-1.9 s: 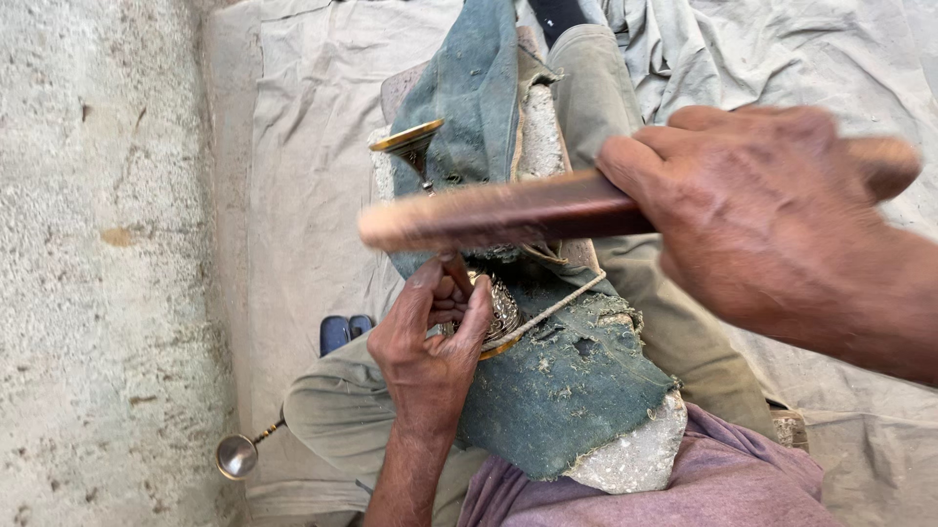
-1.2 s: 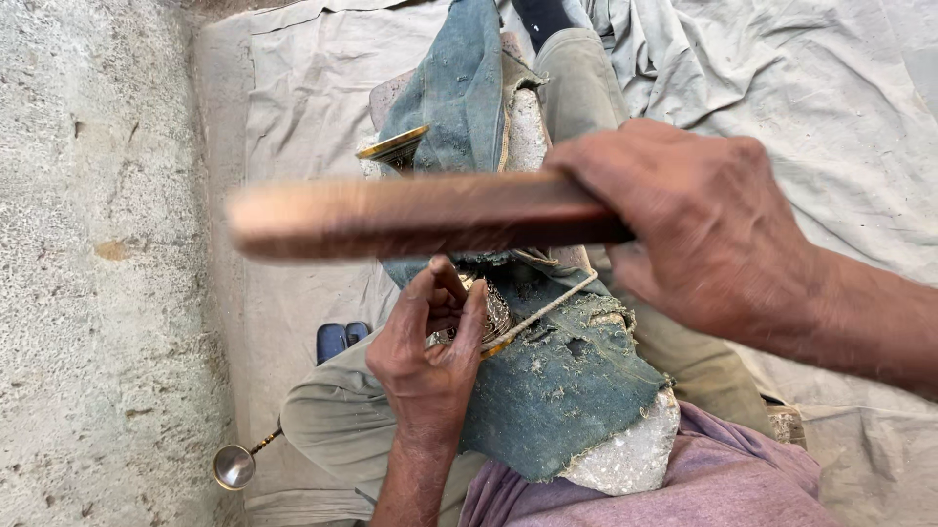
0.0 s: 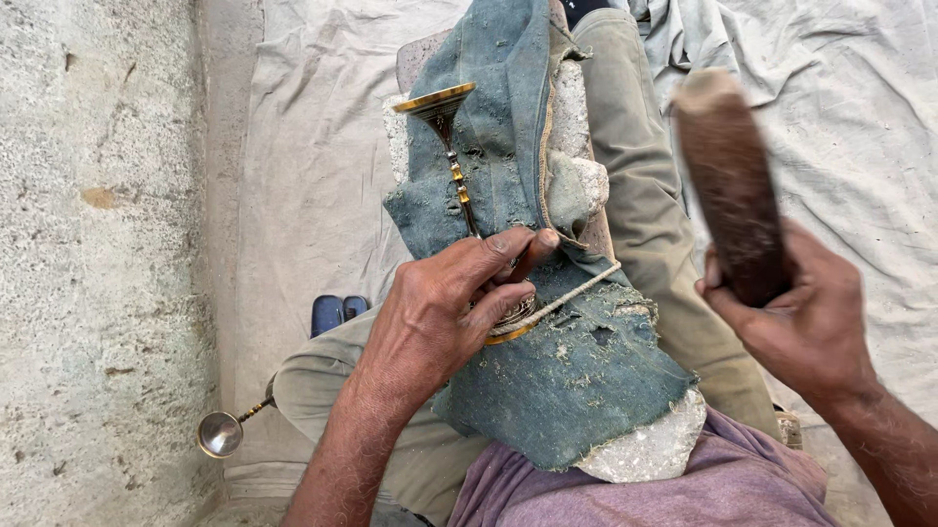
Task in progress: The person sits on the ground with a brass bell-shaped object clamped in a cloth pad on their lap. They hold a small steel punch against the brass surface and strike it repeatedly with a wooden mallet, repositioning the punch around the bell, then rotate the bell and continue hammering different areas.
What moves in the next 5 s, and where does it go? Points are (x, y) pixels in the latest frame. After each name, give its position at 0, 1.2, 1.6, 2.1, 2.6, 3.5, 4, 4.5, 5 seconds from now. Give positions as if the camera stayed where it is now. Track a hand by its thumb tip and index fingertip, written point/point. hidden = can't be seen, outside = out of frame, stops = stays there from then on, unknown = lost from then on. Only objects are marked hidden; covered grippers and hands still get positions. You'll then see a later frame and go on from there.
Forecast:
wooden mallet: (736, 198) (766, 299) (760, 292) (774, 282) (765, 270) (748, 128) (759, 88) (896, 96) (673, 137)
small steel punch: (531, 258) (479, 186) (492, 132) (422, 140) (468, 269) (488, 233) (500, 234) (486, 238) (511, 225)
engraved brass goblet: (476, 234) (476, 234) (495, 265) (482, 247) (497, 260) stops
left hand: (529, 295)/(532, 235) (485, 182)/(469, 144) (490, 106)/(464, 60) (452, 108)/(439, 87) (473, 280)/(470, 244) (508, 275)/(490, 217) (510, 279)/(498, 209) (507, 276)/(492, 215) (522, 262)/(497, 200)
right hand: (705, 289)/(717, 267) (686, 338)/(695, 321) (683, 332)/(689, 322) (690, 327)/(699, 318) (689, 327)/(694, 323) (730, 270)/(733, 222) (731, 228)/(740, 199) (790, 196)/(793, 154) (777, 194)/(750, 153)

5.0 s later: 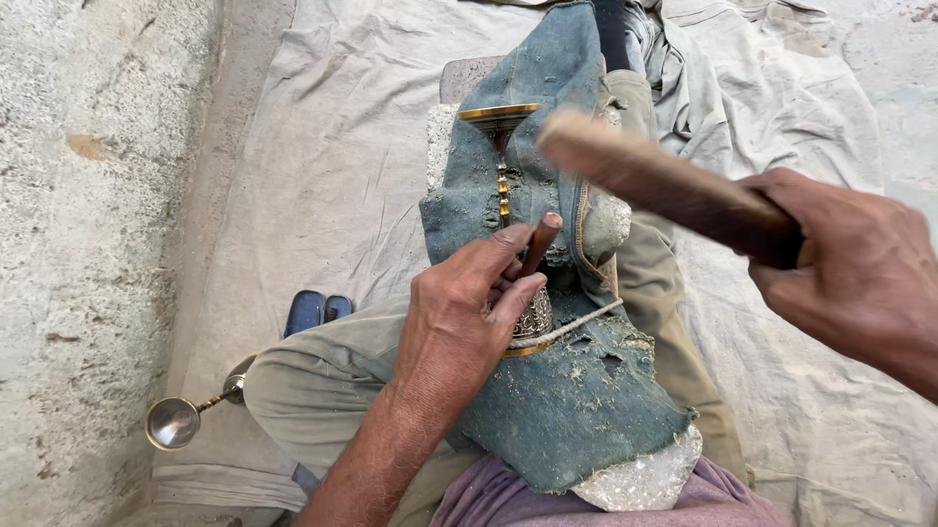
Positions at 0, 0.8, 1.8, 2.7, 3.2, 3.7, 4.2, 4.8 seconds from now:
wooden mallet: (682, 193) (691, 123) (635, 189) (747, 100) (661, 181) (670, 200) (655, 165) (652, 162)
small steel punch: (538, 246) (528, 241) (522, 239) (518, 238) (512, 238) (511, 241) (496, 244) (517, 249)
left hand: (541, 282)/(528, 220) (537, 282)/(521, 221) (534, 279)/(514, 216) (531, 277)/(510, 215) (529, 278)/(505, 218) (525, 278)/(501, 220) (519, 279)/(496, 229) (533, 286)/(516, 230)
right hand: (768, 258)/(748, 218) (716, 232)/(719, 199) (746, 246)/(719, 206) (714, 200)/(725, 151) (778, 232)/(755, 190) (797, 239)/(769, 204) (767, 233)/(746, 175) (727, 229)/(713, 180)

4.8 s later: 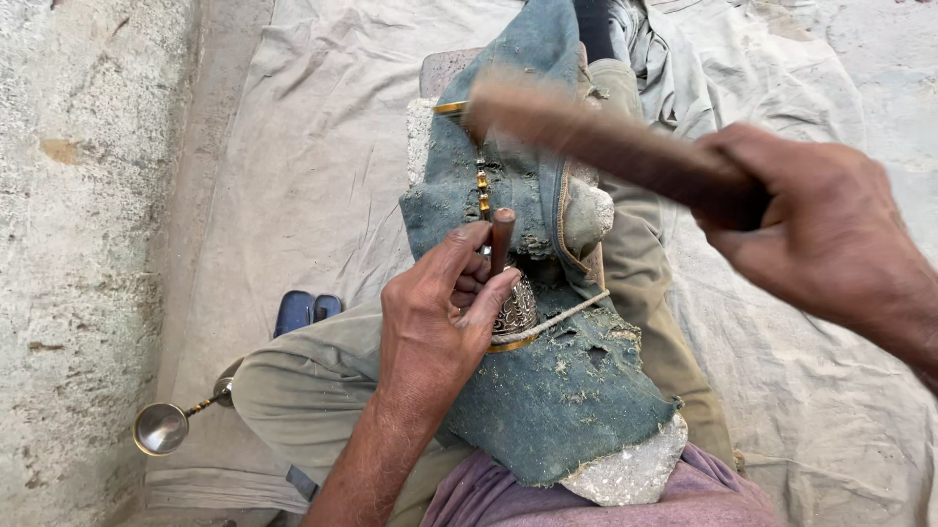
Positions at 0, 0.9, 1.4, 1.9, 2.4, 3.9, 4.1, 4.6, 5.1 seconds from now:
wooden mallet: (630, 151) (635, 305) (635, 305) (635, 305) (635, 305) (704, 232) (692, 246) (766, 256) (768, 280)
small steel punch: (500, 243) (399, 165) (441, 123) (437, 88) (451, 179) (549, 247) (551, 250) (562, 256) (573, 262)
engraved brass goblet: (503, 281) (503, 281) (496, 254) (487, 262) (481, 199) stops
left hand: (517, 280)/(498, 224) (431, 205)/(402, 156) (456, 162)/(436, 109) (462, 123)/(447, 79) (483, 219)/(462, 164) (540, 292)/(555, 222) (543, 290)/(560, 224) (548, 300)/(569, 227) (556, 305)/(587, 226)
right hand: (711, 217)/(695, 168) (682, 361)/(686, 331) (561, 388)/(560, 307) (562, 390)/(536, 322) (650, 385)/(644, 328) (719, 340)/(740, 301) (715, 342)/(736, 305) (728, 359)/(759, 329) (737, 372)/(768, 357)

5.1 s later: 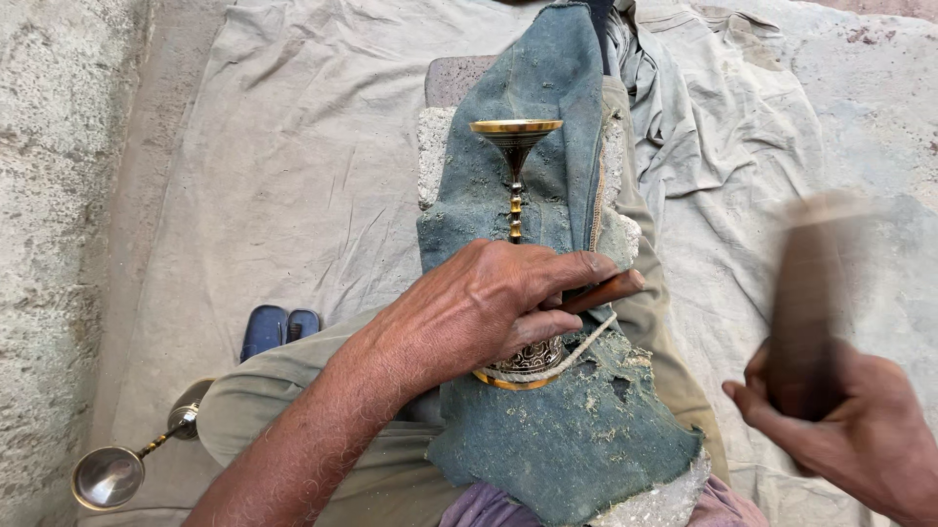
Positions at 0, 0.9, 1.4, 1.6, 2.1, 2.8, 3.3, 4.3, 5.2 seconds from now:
wooden mallet: (811, 322) (869, 355) (858, 387) (813, 360) (738, 364) (859, 400) (776, 348) (723, 312) (781, 233)
small steel punch: (601, 293) (613, 302) (617, 309) (614, 309) (614, 313) (615, 312) (623, 300) (606, 292) (551, 271)
left hand: (582, 337)/(616, 255) (590, 340)/(637, 276) (585, 340)/(638, 277) (582, 341)/(633, 283) (574, 343)/(628, 287) (583, 336)/(642, 277) (597, 334)/(647, 266) (577, 328)/(622, 270) (544, 325)/(551, 239)
right hand: (731, 392)/(759, 377) (742, 400)/(770, 385) (742, 397)/(766, 378) (745, 415)/(769, 391) (726, 430)/(753, 411) (746, 401)/(773, 385) (705, 397)/(725, 378) (722, 352)/(736, 330) (773, 291)/(792, 250)

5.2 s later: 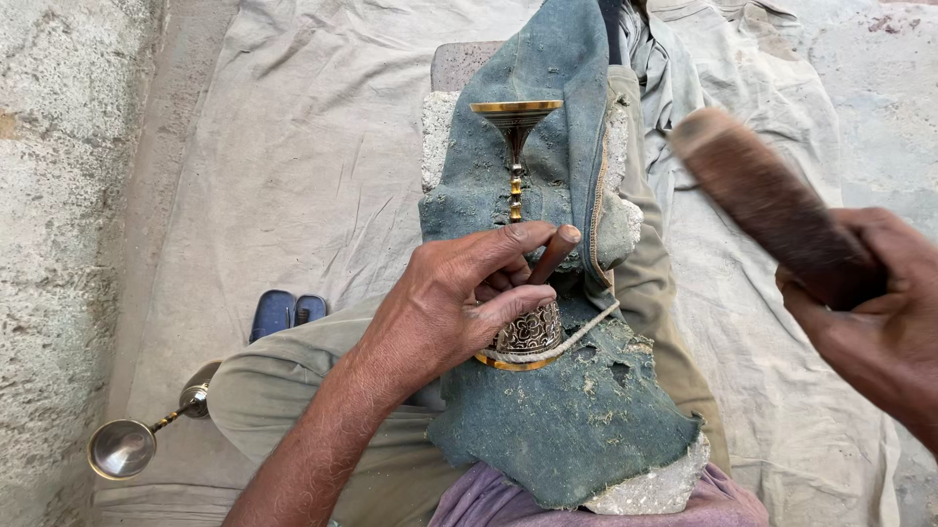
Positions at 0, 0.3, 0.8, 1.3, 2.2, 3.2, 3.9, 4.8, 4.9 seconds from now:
wooden mallet: (780, 212) (720, 238) (748, 223) (829, 208) (882, 283) hidden hidden hidden hidden
small steel punch: (553, 256) (557, 260) (564, 260) (553, 261) (505, 275) (480, 140) (251, 267) (81, 289) (79, 329)
engraved brass goblet: (517, 220) (517, 220) (517, 220) (517, 220) (517, 220) (505, 263) (376, 301) (127, 302) (126, 298)
left hand: (545, 309)/(552, 224) (550, 311)/(560, 229) (554, 308)/(569, 232) (549, 306)/(556, 229) (534, 313)/(516, 241) (507, 121)/(499, 90) (261, 164)/(223, 145) (83, 267)/(77, 263) (98, 302)/(53, 296)
right hand: (780, 281)/(800, 240) (793, 287)/(783, 245) (780, 283)/(781, 241) (798, 287)/(807, 245) (802, 273)/(828, 259) (619, 390)/(631, 347) (587, 404)/(583, 350) (614, 388)/(609, 340) (612, 391)/(607, 343)

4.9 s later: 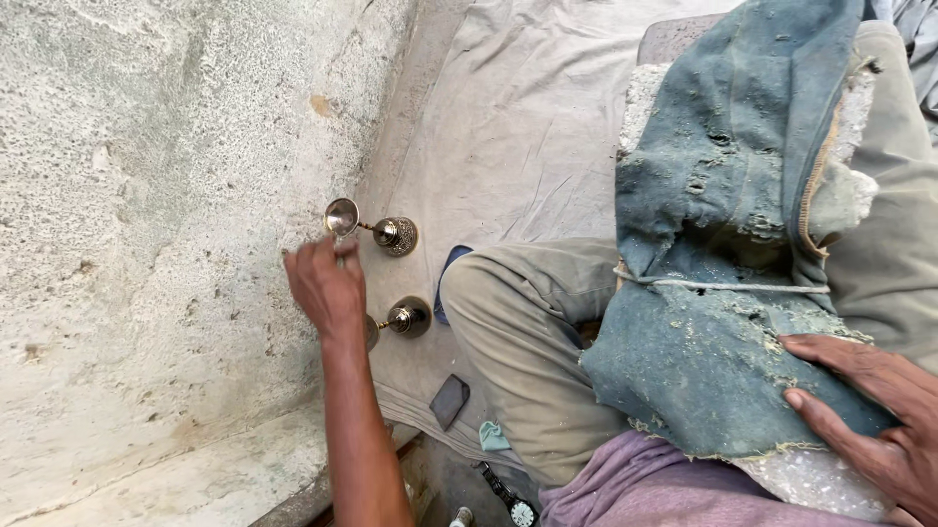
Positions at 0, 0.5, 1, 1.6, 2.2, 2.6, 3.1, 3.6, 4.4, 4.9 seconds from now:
small steel punch: (344, 247) (425, 275) (646, 351) (554, 203) (516, 141) (627, 155) (683, 195) (739, 183) (762, 193) (759, 193)
smooth brass goblet: (393, 321) (363, 322) (814, 497) (841, 476) (772, 407) (630, 323) (626, 315) stops
left hand: (357, 231)/(335, 222) (357, 311)/(325, 275) (733, 395)/(796, 293) (574, 256)/(595, 229) (522, 163)/(548, 148) (615, 167)/(642, 145) (658, 211)/(698, 175) (722, 224)/(739, 176) (723, 232)/(762, 168) (720, 239)/(759, 179)
right hand: (793, 398)/(796, 345) (753, 396)/(766, 336) outside/(752, 379) outside/(739, 404) (790, 397)/(671, 326) (653, 312)/(602, 272) outside (903, 398)/(924, 398) outside outside

